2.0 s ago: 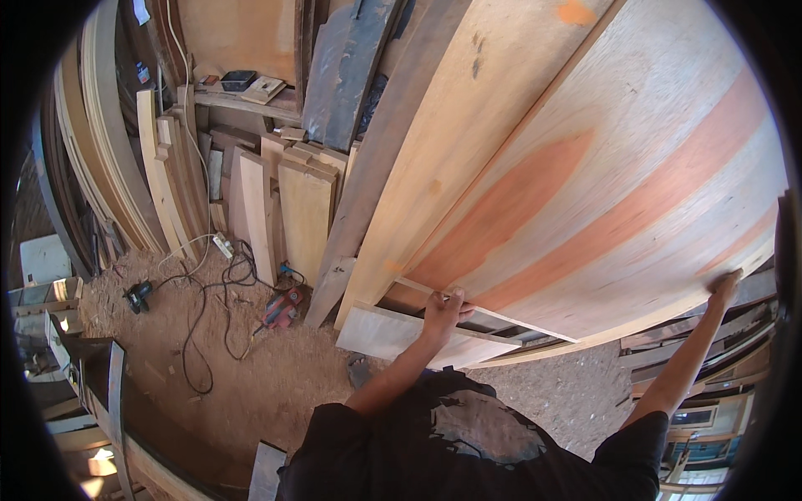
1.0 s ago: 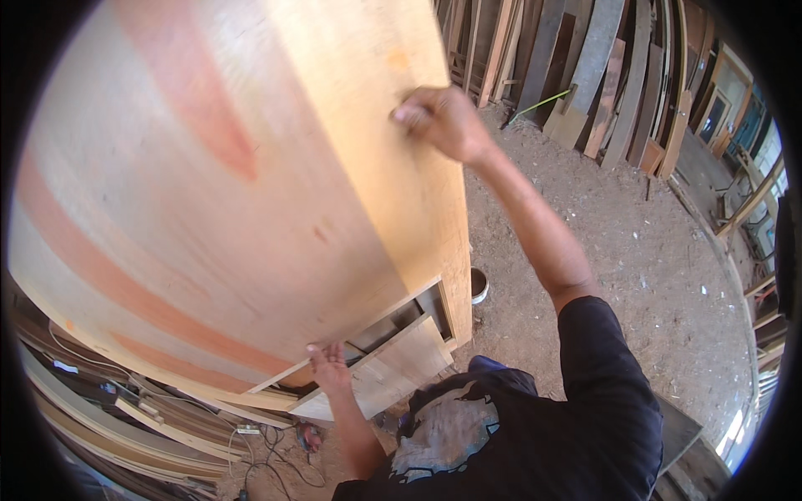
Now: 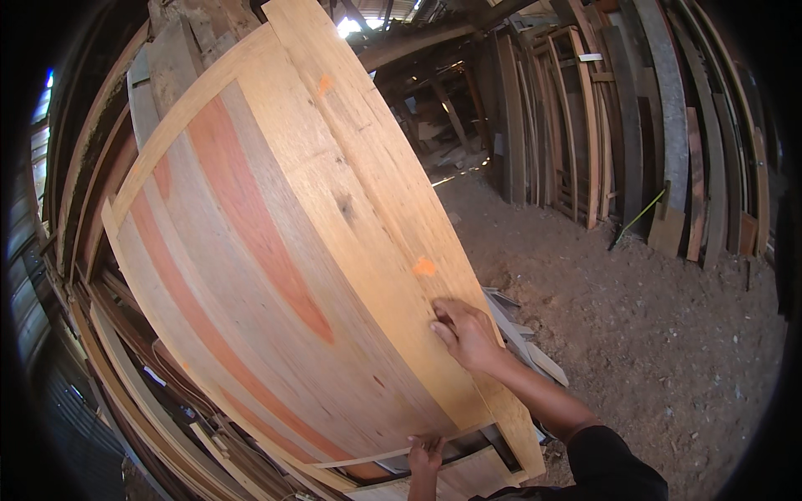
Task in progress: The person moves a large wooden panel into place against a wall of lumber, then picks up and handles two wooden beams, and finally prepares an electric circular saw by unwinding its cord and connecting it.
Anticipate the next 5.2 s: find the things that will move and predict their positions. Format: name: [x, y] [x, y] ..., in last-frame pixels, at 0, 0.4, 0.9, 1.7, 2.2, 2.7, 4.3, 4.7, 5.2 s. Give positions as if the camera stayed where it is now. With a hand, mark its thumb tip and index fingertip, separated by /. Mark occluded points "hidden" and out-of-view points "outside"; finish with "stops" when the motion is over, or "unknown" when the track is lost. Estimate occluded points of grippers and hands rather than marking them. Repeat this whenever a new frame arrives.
large red-streaked wooden panel: [244, 294] [249, 293] [259, 301] [275, 325] [257, 287] [251, 290] [302, 328] [308, 326] [326, 324]
left hand: [408, 437]/[423, 435] [410, 436]/[420, 433] [408, 433]/[416, 430] [407, 435]/[418, 436] [414, 434]/[424, 431] [396, 438]/[409, 435] [307, 438]/[283, 439] [334, 455]/[326, 458] [339, 447]/[349, 453]
right hand: [433, 326]/[436, 317] [426, 304]/[427, 296] [420, 291]/[433, 288] [418, 291]/[435, 294] [425, 294]/[435, 292] [424, 296]/[432, 291] [456, 284]/[483, 263] [454, 295]/[482, 280] [457, 308]/[488, 279]

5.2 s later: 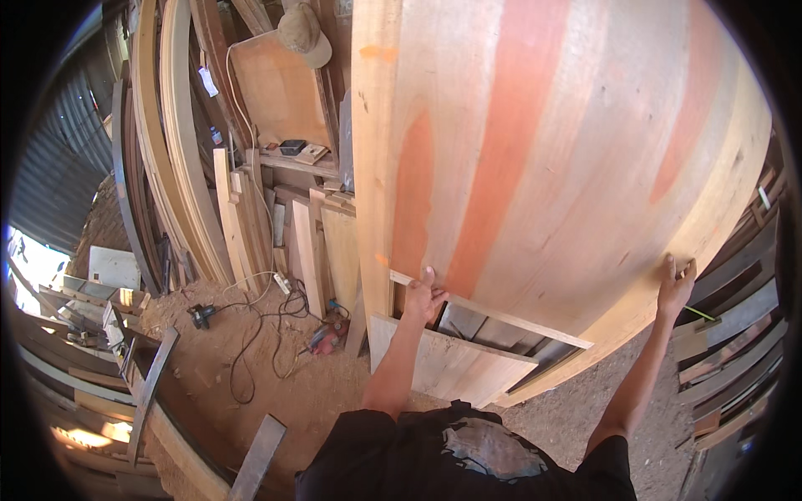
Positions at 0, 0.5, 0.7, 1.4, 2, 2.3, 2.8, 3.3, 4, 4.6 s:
large red-streaked wooden panel: [558, 150] [587, 163] [598, 166] [622, 109] [615, 101] [607, 99] [571, 76] [569, 74] [572, 97] [557, 116]
left hand: [431, 269]/[427, 280] [434, 277]/[435, 280] [438, 279]/[439, 284] [433, 276]/[438, 279] [431, 274]/[437, 276] [429, 275]/[435, 276] [428, 274]/[439, 282] [437, 271]/[449, 275] [406, 265]/[426, 275] [366, 298]/[392, 302]
right hand: [672, 256]/[691, 259] [687, 274]/[693, 284] [688, 275]/[693, 291] [677, 280]/[674, 293] [722, 215]/[717, 237] [720, 215]/[717, 234] [731, 156]/[743, 179] [741, 163]/[739, 178] [766, 182]/[757, 186] unknown

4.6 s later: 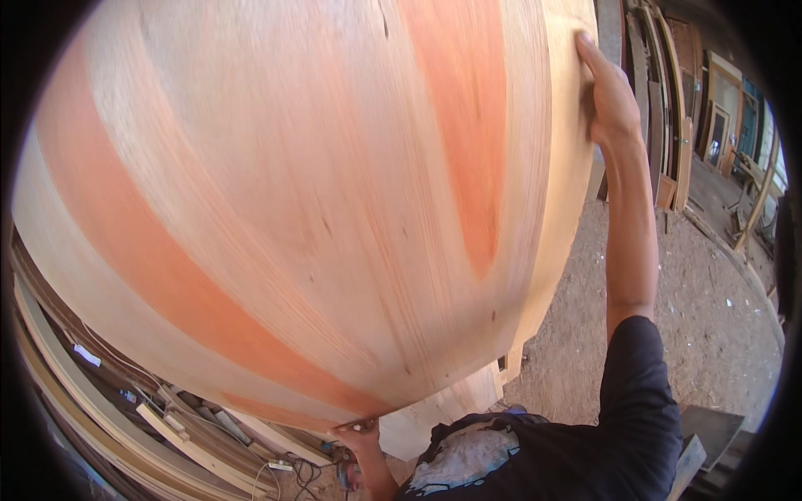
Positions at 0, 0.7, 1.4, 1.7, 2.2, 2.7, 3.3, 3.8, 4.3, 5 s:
large red-streaked wooden panel: [288, 200] [346, 340] [495, 364] [527, 401] [527, 416] [510, 422] [452, 435] [435, 419] [432, 395] [418, 403]
left hand: [324, 429]/[345, 413] [350, 426]/[356, 418] [342, 495]/[338, 484] outside/[347, 492] [369, 496]/[377, 485] [379, 484]/[385, 477] [362, 484]/[372, 480] [360, 480]/[361, 471] [356, 455]/[368, 452] outside
right hand: [579, 41]/[555, 51] [558, 200]/[535, 200] [588, 260]/[573, 260] [599, 292]/[586, 295] [614, 309]/[602, 313] [617, 318]/[604, 324] [554, 323]/[544, 330] [541, 304]/[536, 308] [521, 304]/[523, 304] [419, 435]/[424, 434]

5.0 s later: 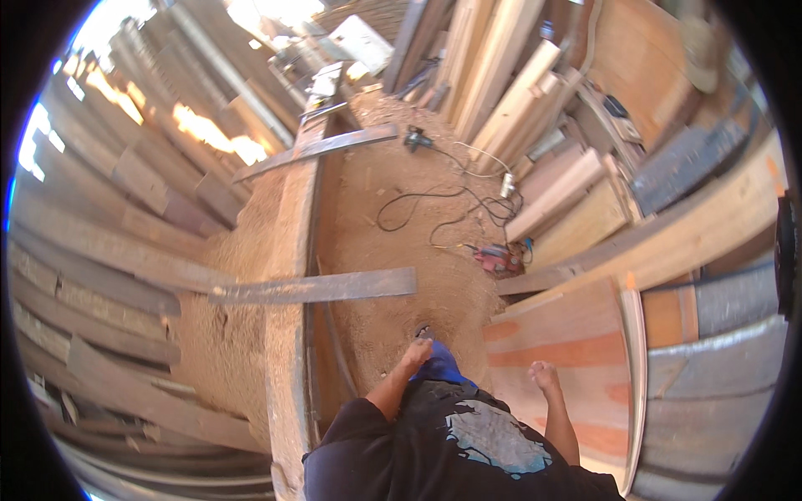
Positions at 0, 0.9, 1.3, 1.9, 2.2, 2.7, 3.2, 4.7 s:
dark plank with pale square block: [307, 288] [306, 288] [304, 300] [305, 295] [302, 293] [295, 285] [292, 286] [240, 248]
left hand: [432, 340]/[432, 344] [382, 292]/[392, 294] [379, 307]/[393, 309] [378, 307]/[392, 299] [375, 299]/[392, 294] [351, 289]/[370, 281] [302, 295]/[316, 285] [263, 214]/[257, 220]
right hand: [533, 363]/[530, 366] [402, 283]/[416, 276] [407, 293]/[422, 287] [410, 290]/[425, 287] [416, 290]/[423, 288] [382, 273]/[398, 272] [334, 269]/[337, 283] [380, 188]/[383, 185]

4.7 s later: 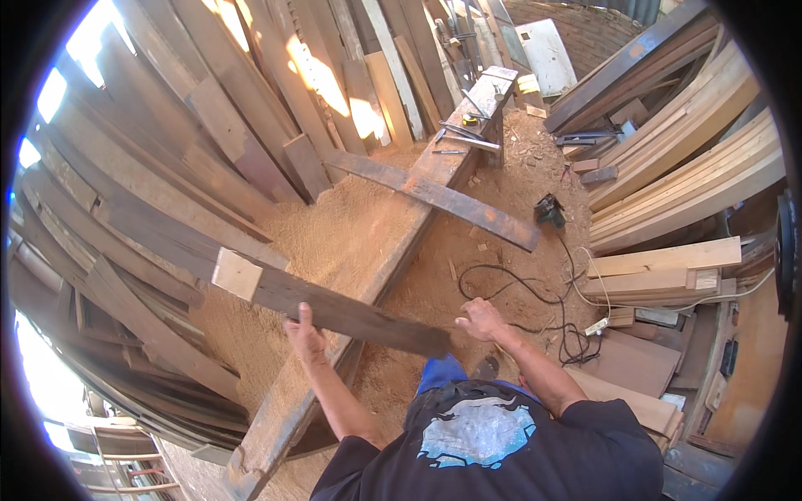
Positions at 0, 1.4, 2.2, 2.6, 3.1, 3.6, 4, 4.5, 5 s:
dark plank with pale square block: [276, 289] [371, 261] [386, 256] [382, 257] [381, 269] [379, 271] stops
wooden-handled hammer: [467, 140] [467, 140] [460, 140] [438, 164] [384, 231] [379, 229] [379, 246] [386, 218] [385, 243]
left hand: [304, 305]/[297, 297] [385, 287]/[382, 290] [390, 269]/[394, 268] [385, 273]/[384, 266] [383, 283]/[382, 274] [380, 285]/[380, 276] [380, 290]/[379, 282] stops
right hand: [460, 320]/[468, 310] [494, 211]/[501, 207] [484, 158]/[488, 155] [445, 190]/[444, 189] [408, 247]/[396, 235] [402, 245]/[394, 231] [402, 257]/[393, 245] [401, 240]/[393, 225] [413, 259]/[402, 246]

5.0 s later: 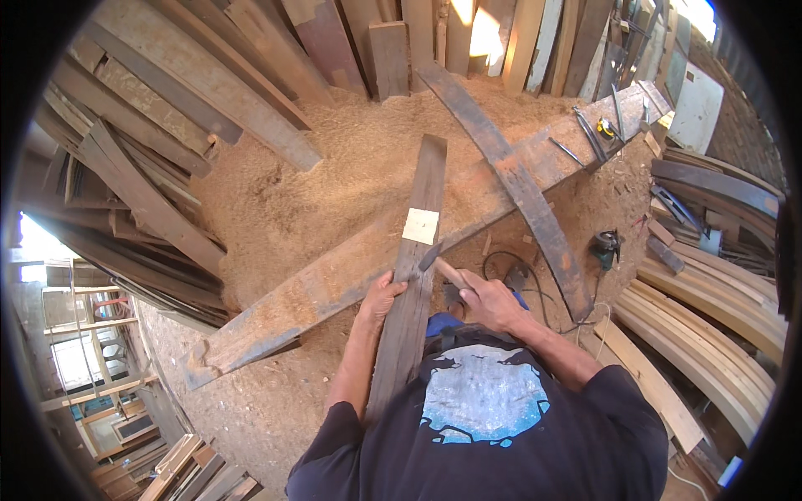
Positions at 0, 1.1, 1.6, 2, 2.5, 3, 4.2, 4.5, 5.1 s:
dark plank with pale square block: [415, 261] [413, 261] [412, 267] [413, 265] [412, 266] [406, 264] [372, 231] stops
dark plank with orange stains: [518, 182] [518, 182] [518, 182] [518, 182] [518, 182] [518, 182] [518, 182] [510, 173] [495, 181]
wooden-handled hammer: [449, 272] [463, 272] [448, 274] [455, 242] [456, 228] [476, 226] [554, 173] [555, 182] [555, 182]
left hand: [405, 286]/[410, 273] [404, 287]/[409, 275] [403, 288]/[409, 276] [402, 288]/[408, 275] [404, 289]/[408, 278] [395, 287]/[399, 275] [423, 273]/[417, 265] [519, 275]/[511, 272] [538, 284]/[530, 284]
right hand: [468, 297]/[463, 271] [466, 295]/[464, 269] [467, 295]/[463, 272] [467, 269]/[468, 240] [459, 250]/[460, 230] [478, 244]/[481, 239] [557, 194]/[560, 187] [565, 276]/[576, 276] [555, 278]/[562, 284]

